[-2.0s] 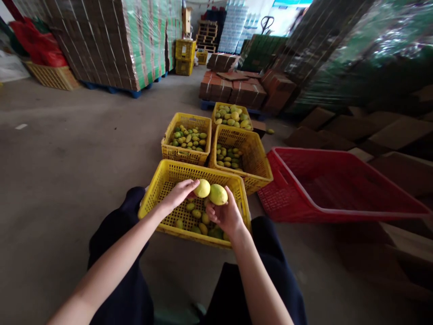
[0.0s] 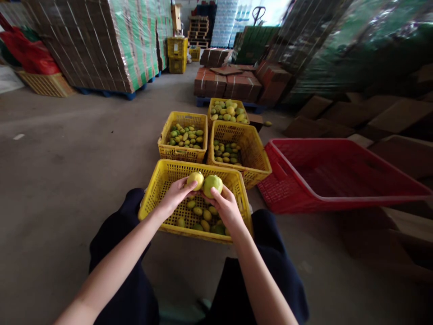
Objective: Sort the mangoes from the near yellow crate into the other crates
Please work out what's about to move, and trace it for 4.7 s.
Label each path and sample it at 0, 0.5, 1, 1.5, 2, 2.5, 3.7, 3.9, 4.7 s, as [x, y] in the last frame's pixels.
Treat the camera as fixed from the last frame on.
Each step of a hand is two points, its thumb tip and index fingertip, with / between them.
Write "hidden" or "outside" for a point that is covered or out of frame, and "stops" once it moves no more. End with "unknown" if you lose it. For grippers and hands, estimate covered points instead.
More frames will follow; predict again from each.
small yellow mango: [196, 181] [192, 179] [194, 183] [193, 178] [189, 180] [191, 184] [193, 195] [195, 198] [191, 193]
large yellow-green mango: [212, 186] [208, 186] [209, 186] [209, 184] [205, 185] [208, 187] [212, 199] [211, 202] [206, 195]
left hand: [198, 180]/[200, 180] [189, 172]/[192, 178] [198, 182]/[196, 178] [189, 175]/[190, 176] [195, 180]/[193, 177] [188, 177]/[192, 179] [191, 178]/[201, 183] [195, 183]/[205, 191] [187, 180]/[194, 189]
right hand: [211, 187]/[211, 183] [212, 187]/[211, 185] [210, 186]/[208, 185] [213, 186]/[211, 182] [209, 187]/[209, 184] [214, 184]/[212, 186] [222, 185]/[208, 191] [219, 189]/[206, 193] [207, 183]/[201, 192]

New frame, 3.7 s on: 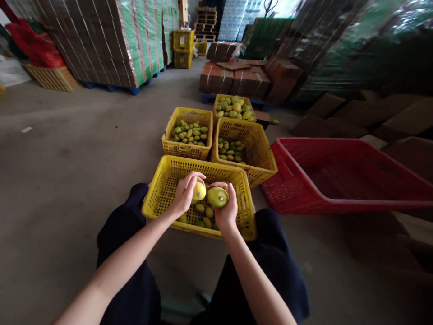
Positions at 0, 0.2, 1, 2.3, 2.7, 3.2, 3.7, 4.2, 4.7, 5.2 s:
small yellow mango: [198, 191] [200, 195] [195, 190] [195, 191] [188, 182] [189, 186] [202, 213] [195, 200] hidden hidden
large yellow-green mango: [217, 197] [216, 200] [211, 192] [208, 199] [215, 190] [212, 192] [236, 201] [251, 209] [232, 244] [233, 187]
left hand: [197, 175]/[206, 180] [200, 180]/[210, 188] [191, 176]/[199, 186] [191, 172]/[197, 180] [186, 172]/[190, 172] [186, 174]/[194, 175] [215, 204]/[213, 213] [204, 187]/[199, 198] [183, 214]/[177, 225] [177, 213]/[172, 219]
right hand: [228, 183]/[213, 188] [225, 187]/[211, 191] [212, 180]/[206, 189] [217, 181]/[206, 189] [221, 180]/[211, 184] [217, 180]/[207, 183] [240, 189]/[235, 189] [255, 200]/[251, 197] [228, 227]/[223, 228] [234, 183]/[234, 187]

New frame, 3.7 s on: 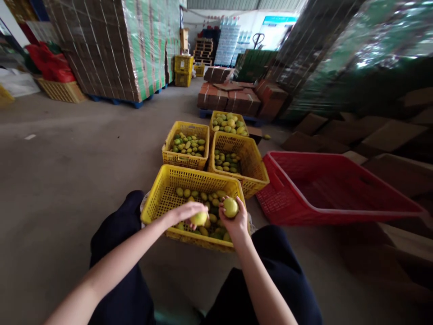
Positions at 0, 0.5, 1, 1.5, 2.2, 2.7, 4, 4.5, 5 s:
small yellow mango: [199, 218] [192, 205] hidden hidden hidden hidden hidden hidden hidden
large yellow-green mango: [230, 208] [245, 215] [227, 247] [227, 194] hidden hidden hidden hidden hidden
left hand: [211, 209]/[209, 218] [201, 193]/[196, 203] [180, 221]/[175, 231] [174, 220]/[170, 227] [176, 222]/[174, 225] [210, 209]/[204, 206] [198, 223]/[199, 216] unknown
right hand: [233, 196]/[229, 197] [248, 207]/[244, 204] [223, 230]/[218, 233] [228, 190]/[228, 193] [252, 208]/[252, 204] unknown

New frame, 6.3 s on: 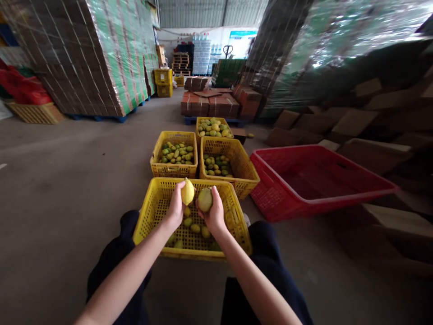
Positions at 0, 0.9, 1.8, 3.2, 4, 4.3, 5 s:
pale green mango: [205, 200] [209, 207] [201, 199] [208, 197] [206, 198] [207, 200] [204, 197]
ripe yellow mango: [187, 192] [193, 208] [187, 194] [187, 194] [184, 196] [185, 196] [185, 200]
left hand: [186, 181]/[192, 188] [192, 192]/[199, 204] [183, 182]/[190, 183] [187, 179]/[189, 183] [179, 183]/[187, 183] [181, 185]/[188, 184] [184, 188]/[185, 188]
right hand: [212, 185]/[208, 195] [214, 199]/[204, 202] [203, 189]/[201, 195] [211, 182]/[206, 188] [208, 182]/[203, 189] stops

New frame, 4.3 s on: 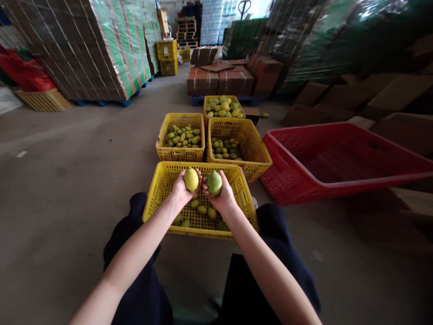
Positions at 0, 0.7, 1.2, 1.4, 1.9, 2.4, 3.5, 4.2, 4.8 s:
pale green mango: [214, 183] [212, 179] [191, 174] [185, 174] [188, 176] [187, 178] [185, 174] stops
ripe yellow mango: [191, 180] [191, 183] [189, 188] [189, 190] [202, 181] [199, 181] [205, 187] [205, 188] [208, 185]
left hand: [187, 168]/[194, 168] [191, 171]/[192, 171] [186, 168]/[193, 170] [180, 162]/[187, 166] [180, 161]/[184, 167] [182, 168]/[186, 170] [179, 165]/[183, 164] [177, 159]/[178, 161] [180, 168]/[185, 163]
right hand: [217, 166]/[210, 175] [217, 167]/[211, 170] [183, 193]/[185, 177] [185, 195]/[183, 179] [196, 186]/[200, 174] [194, 184]/[197, 175] [200, 173]/[201, 180] [195, 184]/[199, 179] [208, 177]/[204, 176]

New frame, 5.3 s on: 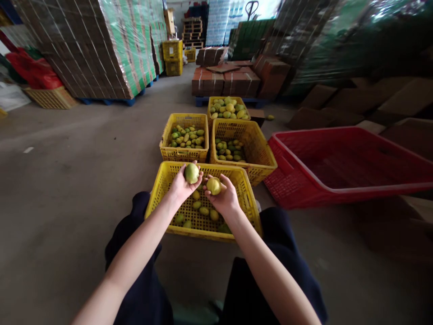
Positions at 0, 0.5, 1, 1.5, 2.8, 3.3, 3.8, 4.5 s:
pale green mango: [191, 173] [196, 181] [200, 179] [199, 181] [195, 178] stops
ripe yellow mango: [214, 186] [224, 183] [224, 182] [221, 181] [219, 183] stops
right hand: [217, 174]/[210, 174] [229, 172]/[224, 168] [230, 170]/[226, 168] [226, 171]/[223, 166] [225, 172]/[218, 167] [223, 173]/[220, 169] stops

